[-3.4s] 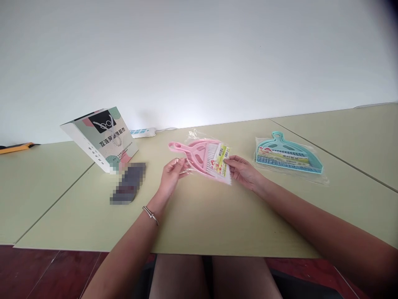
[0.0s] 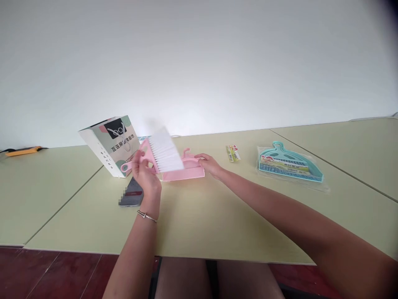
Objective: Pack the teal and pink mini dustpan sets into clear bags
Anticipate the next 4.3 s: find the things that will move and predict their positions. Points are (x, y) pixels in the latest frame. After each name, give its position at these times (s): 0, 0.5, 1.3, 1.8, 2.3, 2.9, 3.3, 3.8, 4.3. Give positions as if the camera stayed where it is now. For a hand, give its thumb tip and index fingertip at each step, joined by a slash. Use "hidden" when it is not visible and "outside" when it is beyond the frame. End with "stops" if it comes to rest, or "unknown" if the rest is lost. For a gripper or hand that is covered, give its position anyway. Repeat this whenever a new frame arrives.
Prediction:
pink mini dustpan: (185, 169) (172, 171) (178, 167) stops
pink brush with white bristles: (157, 153) (205, 178) (217, 168) stops
teal mini dustpan: (288, 162) (288, 162) (288, 162) (284, 160) (221, 173) (206, 161) (214, 163) (251, 143) (284, 127)
teal brush with blue bristles: (288, 163) (288, 163) (288, 163) (284, 160) (221, 173) (208, 161) (215, 163) (251, 144) (282, 130)
colorful paper label: (284, 165) (284, 165) (284, 165) (282, 162) (221, 180) (214, 166) (225, 170) (251, 151) (253, 168)
clear plastic bag: (292, 168) (292, 168) (292, 168) (286, 164) (227, 183) (213, 166) (213, 166) (155, 151) (159, 160)
left hand: (146, 159)/(140, 151) (194, 167)/(186, 153) (189, 179)/(184, 170) (189, 177)/(185, 172) (199, 166)/(192, 158) (193, 162)/(188, 170) (202, 170)/(200, 181) (157, 155)/(146, 156) (176, 159)/(161, 145)
right hand: (199, 162)/(194, 159) (213, 171)/(211, 171) (282, 153)/(288, 151) (307, 161)/(310, 160) (230, 157)/(228, 160) (223, 167)/(223, 165) (228, 161)/(223, 161) (255, 150)/(260, 148) (288, 138)/(296, 134)

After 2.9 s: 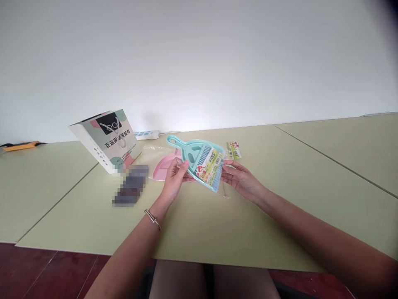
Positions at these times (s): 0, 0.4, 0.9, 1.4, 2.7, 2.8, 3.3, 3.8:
teal mini dustpan: (201, 162) (209, 164) (253, 142) (294, 124) (204, 191) (201, 192) (203, 200) (199, 196)
teal brush with blue bristles: (203, 162) (211, 164) (253, 144) (292, 127) (207, 189) (204, 189) (206, 193) (202, 190)
colorful paper label: (210, 166) (223, 171) (252, 149) (257, 168) stops
clear plastic bag: (208, 168) (209, 167) (150, 149) (152, 159) stops
left hand: (189, 161)/(183, 169) (198, 169)/(196, 182) (152, 152)/(141, 153) (171, 158)/(156, 142) (191, 174)/(194, 160) (189, 173)/(194, 160) (195, 172)/(197, 163) (193, 173)/(195, 163)
right hand: (221, 166)/(222, 164) (227, 160)/(222, 159) (257, 148)/(262, 146) (294, 135)/(303, 131) (201, 182)/(200, 168) (201, 181)/(199, 166) (205, 178)/(202, 170) (200, 200)/(194, 166)

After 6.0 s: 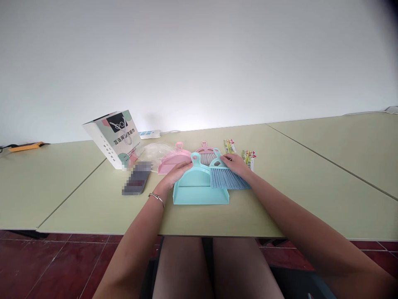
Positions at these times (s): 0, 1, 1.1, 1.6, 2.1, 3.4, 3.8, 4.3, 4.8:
teal mini dustpan: (200, 184) (199, 165) (198, 164) (199, 162) (204, 162) (206, 164) (207, 165) (201, 166) (200, 167)
teal brush with blue bristles: (226, 173) (226, 159) (226, 160) (217, 162) (207, 166) (206, 167) (207, 167) (201, 167) (200, 167)
colorful paper label: (249, 159) (249, 159) (249, 159) (249, 159) (249, 159) (249, 159) (249, 159) (247, 161) (227, 157)
left hand: (194, 164)/(197, 163) (189, 159)/(188, 150) (188, 158)/(189, 156) (193, 160)/(193, 149) (203, 167)/(200, 152) (196, 162)/(198, 152) (199, 162)/(200, 152) (192, 159)/(192, 155) (191, 159)/(191, 157)
right hand: (222, 157)/(219, 161) (236, 141)/(234, 147) (235, 141)/(233, 147) (221, 151)/(222, 151) (210, 160)/(209, 149) (207, 155)/(205, 151) (205, 153)/(205, 158) (243, 161)/(260, 157) (226, 152)/(221, 153)

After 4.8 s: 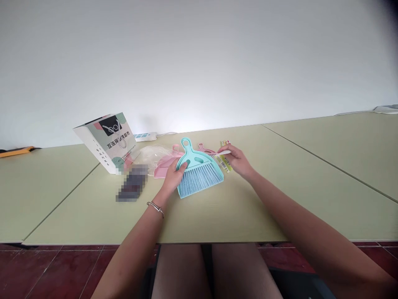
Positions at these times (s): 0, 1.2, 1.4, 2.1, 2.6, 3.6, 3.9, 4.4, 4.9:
teal mini dustpan: (197, 170) (205, 169) (199, 167) (209, 154) (223, 146) (207, 162) (205, 163) (206, 152) (207, 156)
teal brush with blue bristles: (197, 170) (202, 169) (199, 166) (209, 152) (223, 145) (207, 161) (205, 161) (206, 151) (207, 154)
colorful paper label: (225, 159) (202, 181) (202, 176) (215, 158) (228, 149) (217, 162) (212, 164) (212, 158) (208, 157)
clear plastic bag: (152, 157) (152, 157) (152, 157) (154, 157) (174, 163) (177, 152) (184, 147) (201, 139) (206, 146)
left hand: (188, 162)/(188, 160) (202, 174)/(198, 159) (196, 169)/(192, 158) (169, 157)/(169, 153) (176, 163)/(176, 175) (185, 163)/(187, 165) (190, 166)/(194, 163) (186, 168)/(178, 155) (203, 169)/(193, 152)
right hand: (224, 154)/(219, 155) (194, 175)/(200, 165) (202, 166)/(211, 153) (213, 157)/(215, 152) (226, 147)/(227, 143) (213, 160)/(210, 156) (210, 163)/(208, 158) (213, 155)/(213, 148) (209, 158)/(211, 152)

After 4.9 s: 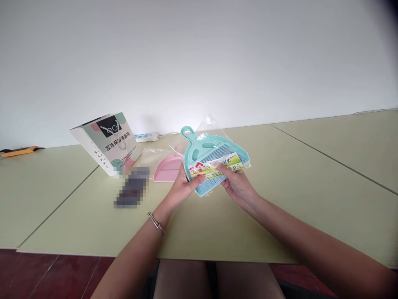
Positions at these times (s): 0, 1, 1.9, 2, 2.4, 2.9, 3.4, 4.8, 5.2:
teal mini dustpan: (213, 161) (200, 165) (198, 164) (196, 162) (199, 163) (203, 161) (202, 160) (199, 156) (198, 165)
teal brush with blue bristles: (213, 159) (200, 165) (198, 164) (196, 162) (199, 163) (203, 161) (202, 160) (199, 156) (198, 165)
colorful paper label: (215, 168) (202, 166) (201, 159) (199, 156) (202, 158) (207, 157) (204, 157) (202, 155) (201, 164)
clear plastic bag: (211, 151) (202, 166) (205, 164) (206, 160) (203, 164) (208, 161) (206, 160) (201, 158) (200, 167)
left hand: (208, 177)/(197, 156) (193, 169)/(192, 165) (193, 171)/(191, 164) (189, 167)/(188, 161) (187, 164)/(186, 157) (203, 181)/(195, 152) (197, 177)/(185, 149) (181, 162)/(179, 167) (184, 161)/(166, 152)
right hand: (214, 163)/(217, 157) (216, 164)/(218, 168) (218, 159)/(221, 167) (226, 152)/(219, 155) (218, 174)/(213, 167) (228, 155)/(226, 162) (222, 159)/(220, 162) (223, 164)/(219, 167) (220, 163)/(216, 160)

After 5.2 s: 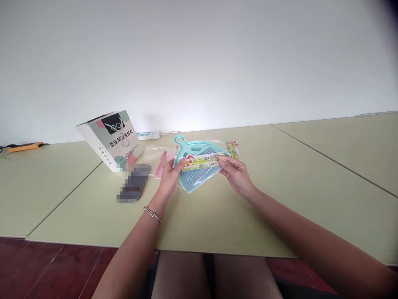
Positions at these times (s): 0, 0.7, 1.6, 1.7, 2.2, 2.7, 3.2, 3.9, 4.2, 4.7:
pink mini dustpan: (161, 169) (161, 169) (161, 169) (178, 166) (180, 165) (199, 173) (206, 178) (199, 170) (202, 174) (202, 179)
pink brush with white bristles: hidden hidden (211, 159) (211, 159) (211, 159) (211, 159) (211, 159) (208, 148) (207, 149) (224, 119)
teal mini dustpan: (198, 162) (206, 161) (241, 142) (260, 141) (275, 153) (278, 154) stops
teal brush with blue bristles: (198, 162) (206, 160) (241, 143) (260, 142) (275, 153) (278, 155) stops
colorful paper label: (202, 161) (210, 162) (242, 145) (262, 144) (274, 153) (278, 156) (278, 156) (278, 156) (278, 156) hidden
clear plastic bag: (201, 164) (208, 161) (243, 144) (263, 143) (278, 154) (284, 159) stops
left hand: (186, 158)/(168, 149) (205, 177)/(180, 150) (182, 159)/(185, 158) (175, 162)/(174, 157) (158, 170)/(160, 169) (174, 159)/(175, 161) (191, 166)/(195, 164) (177, 155)/(185, 157) (182, 157)/(188, 159) (186, 160)/(191, 164)
right hand: (220, 161)/(217, 158) (225, 154)/(224, 158) (259, 142)/(258, 149) (283, 143)/(280, 148) (295, 159)/(306, 158) (241, 148)/(238, 146) (216, 166)/(211, 167) (212, 153)/(216, 154) (211, 156)/(212, 154) (237, 117)/(237, 117)

